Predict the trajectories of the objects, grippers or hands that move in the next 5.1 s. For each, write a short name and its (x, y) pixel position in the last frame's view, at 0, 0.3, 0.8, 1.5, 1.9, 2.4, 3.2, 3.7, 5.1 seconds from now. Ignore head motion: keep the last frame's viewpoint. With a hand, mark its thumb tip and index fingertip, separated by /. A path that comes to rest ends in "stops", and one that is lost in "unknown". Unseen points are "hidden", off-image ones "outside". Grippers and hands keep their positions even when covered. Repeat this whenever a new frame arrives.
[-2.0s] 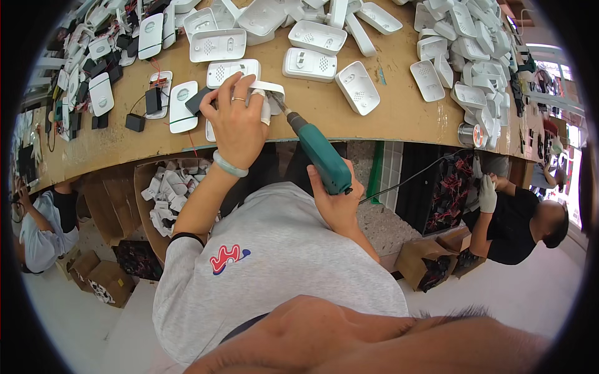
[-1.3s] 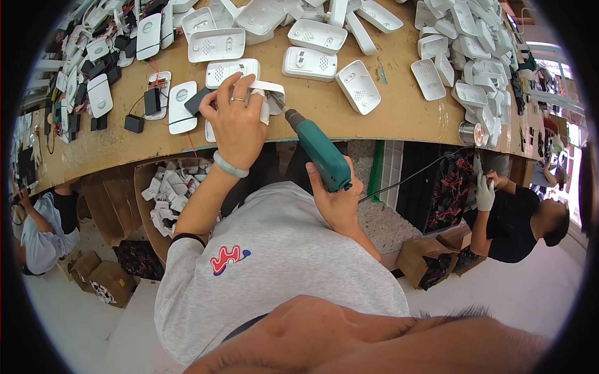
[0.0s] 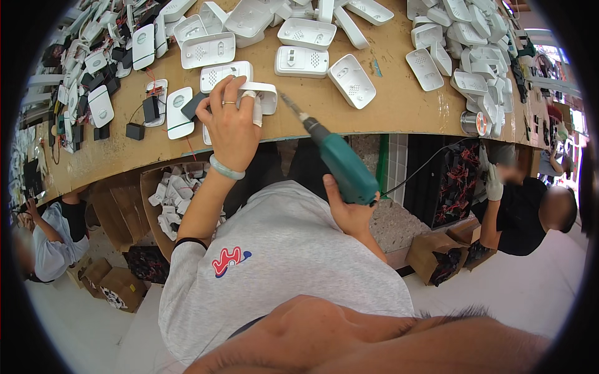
teal soldering gun: (344, 165) (377, 159) (374, 150) (411, 159) (403, 149) (395, 148) (377, 167) (383, 163) (336, 157)
white plastic housing shell: (258, 95) (239, 130) hidden hidden hidden hidden hidden hidden hidden
white cover with wired black box: (204, 118) (224, 145) hidden hidden hidden hidden hidden hidden hidden
white plastic housing shell: (226, 75) (226, 75) (226, 75) (250, 81) (276, 94) (274, 94) (274, 94) (274, 94) (279, 86)
white cover with wired black box: (155, 103) (155, 103) (155, 103) (155, 103) (155, 103) (159, 97) (220, 68) (128, 54) (223, 104)
white cover with green band and black box: (181, 112) (181, 112) (181, 112) (181, 112) (181, 112) (181, 112) (221, 128) (209, 114) (209, 114)
left hand: (249, 109)/(249, 99) (231, 140)/(228, 127) (182, 216)/(182, 212) (254, 97)/(244, 75) (258, 76)/(253, 69) (157, 77)/(151, 76) (207, 68)/(207, 55) (94, 61)/(97, 51) (274, 106)/(272, 100)
right hand: (324, 176)/(338, 163) (347, 171)/(360, 158) (344, 163)/(359, 150) (380, 164)/(393, 155) (374, 154)/(386, 144) (364, 155)/(376, 146) (347, 174)/(360, 164) (352, 170)/(369, 157) (322, 169)/(339, 158)

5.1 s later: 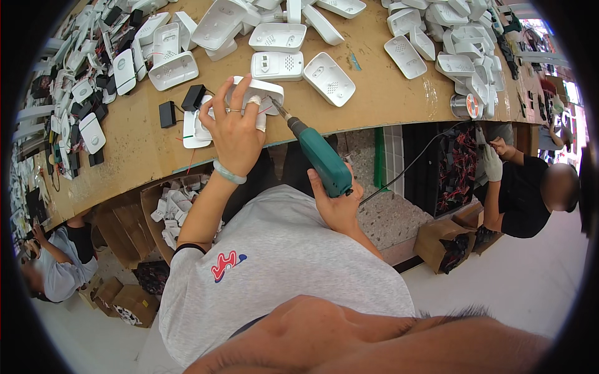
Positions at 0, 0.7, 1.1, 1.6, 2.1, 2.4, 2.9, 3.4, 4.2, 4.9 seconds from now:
teal soldering gun: (322, 158) (316, 156) (314, 156) (314, 160) (361, 180) (369, 179) (355, 179) (338, 176) (321, 149) (320, 149)
left hand: (256, 115)/(253, 109) (256, 114)/(255, 107) (257, 113)/(256, 106) (255, 114)/(256, 105) (252, 115)/(253, 108) (255, 113)/(252, 105) (245, 125)/(254, 113) (251, 103)/(253, 94) (245, 110)/(255, 90) (253, 105)/(256, 93)
right hand: (310, 172)/(325, 159) (306, 171)/(320, 158) (304, 171)/(319, 159) (306, 175)/(320, 162) (329, 191)/(344, 178) (335, 189)/(348, 177) (326, 191)/(336, 181) (316, 187)/(329, 173) (308, 164)/(323, 150) (306, 165)/(322, 152)

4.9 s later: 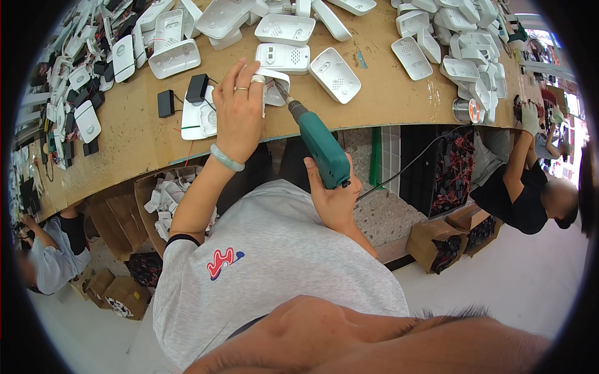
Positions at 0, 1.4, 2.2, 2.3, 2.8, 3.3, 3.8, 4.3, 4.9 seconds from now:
teal soldering gun: (322, 146) (371, 162) (349, 163) (339, 154) (327, 133) (324, 129) (322, 133) (325, 138) (350, 151)
left hand: (255, 97)/(259, 85) (251, 95)/(253, 81) (247, 93)/(244, 88) (248, 95)/(248, 89) (244, 95)/(248, 88) (245, 95)/(248, 88) (244, 96)/(248, 86) (244, 96)/(248, 84) (241, 95)/(245, 82)
right hand: (307, 161)/(324, 148) (342, 172)/(351, 164) (324, 176)/(337, 166) (319, 169)/(333, 159) (309, 149)/(325, 139) (307, 146)/(321, 136) (307, 149)/(321, 137) (308, 153)/(323, 141) (327, 163)/(339, 157)

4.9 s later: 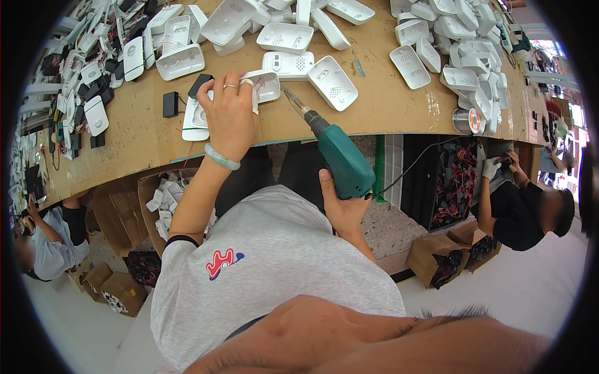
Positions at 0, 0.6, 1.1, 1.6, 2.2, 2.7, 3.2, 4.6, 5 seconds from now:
teal soldering gun: (344, 158) (352, 159) (361, 156) (355, 150) (390, 166) (393, 166) (381, 160) (348, 166) (329, 154)
white plastic housing shell: (257, 86) (255, 86) (89, 156) hidden hidden hidden hidden hidden hidden
white cover with wired black box: (203, 112) (201, 111) (124, 170) hidden hidden hidden hidden hidden hidden
white cover with green band and black box: (194, 122) (194, 122) (194, 122) (194, 122) (194, 122) (198, 119) (174, 91) hidden (208, 111)
white plastic housing shell: (181, 62) (181, 62) (181, 62) (181, 62) (192, 61) (254, 99) stops
left hand: (242, 100)/(246, 88) (243, 95)/(244, 84) (91, 170)/(88, 146) (181, 215)/(179, 217) (188, 57)/(192, 49) (223, 140)/(208, 95) (158, 105)/(145, 84) (230, 125)/(233, 115) (247, 115)/(251, 106)
right hand: (321, 169)/(333, 163) (327, 173)/(335, 169) (331, 172)/(344, 163) (327, 166)/(340, 155) (361, 171)/(373, 162) (364, 172)/(375, 163) (347, 170)/(362, 159) (327, 180)/(334, 176) (313, 170)/(325, 160)

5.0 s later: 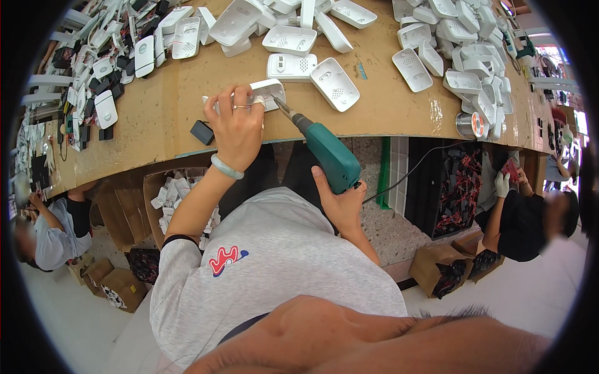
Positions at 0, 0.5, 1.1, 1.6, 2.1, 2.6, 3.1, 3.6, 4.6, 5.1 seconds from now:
teal soldering gun: (330, 154) (325, 146) (320, 144) (320, 146) (326, 153) (351, 167) (344, 166) (327, 145) stops
left hand: (252, 114)/(256, 105) (253, 110)/(254, 107) (253, 110)/(255, 105) (253, 111)/(255, 105) (253, 111)/(255, 105) (249, 114)/(253, 109) (243, 112)/(251, 103) (251, 102)/(255, 89) (250, 105)/(255, 95) (251, 106)/(256, 95)
right hand: (314, 170)/(327, 161) (310, 161)/(324, 150) (309, 158)/(323, 148) (309, 161)/(323, 150) (313, 168)/(326, 157) (329, 178)/(339, 173) (322, 180)/(333, 172) (311, 160)/(325, 150) stops

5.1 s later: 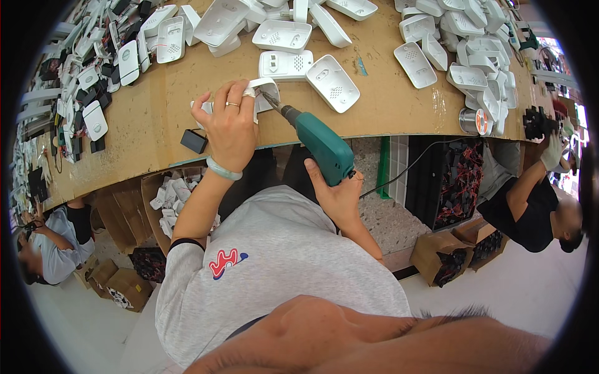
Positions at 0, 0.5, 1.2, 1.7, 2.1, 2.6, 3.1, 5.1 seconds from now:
teal soldering gun: (322, 145) (340, 157) (368, 157) (383, 140) (386, 98) (397, 77) (431, 136) (410, 156)
white cover with green band and black box: (204, 112) (205, 112) (153, 198) hidden hidden hidden hidden hidden
white plastic housing shell: (256, 95) (258, 95) (144, 188) hidden hidden hidden hidden hidden
bunch of white covers with wires and black boxes: (107, 49) (107, 49) (107, 49) (107, 49) (104, 67) (139, 57) (182, 65) (179, 72)
left hand: (243, 109)/(248, 97) (244, 108)/(248, 96) (153, 198)/(147, 195) (123, 208)/(116, 213) (82, 65)/(72, 68) (122, 43)/(119, 36) (162, 61)/(150, 42) (177, 82)/(173, 81)
right hand: (306, 162)/(320, 154) (319, 172)/(329, 164) (338, 172)/(350, 160) (352, 154)/(359, 149) (362, 117)/(367, 115) (365, 92)/(374, 86) (395, 142)/(403, 134) (377, 163)/(387, 151)

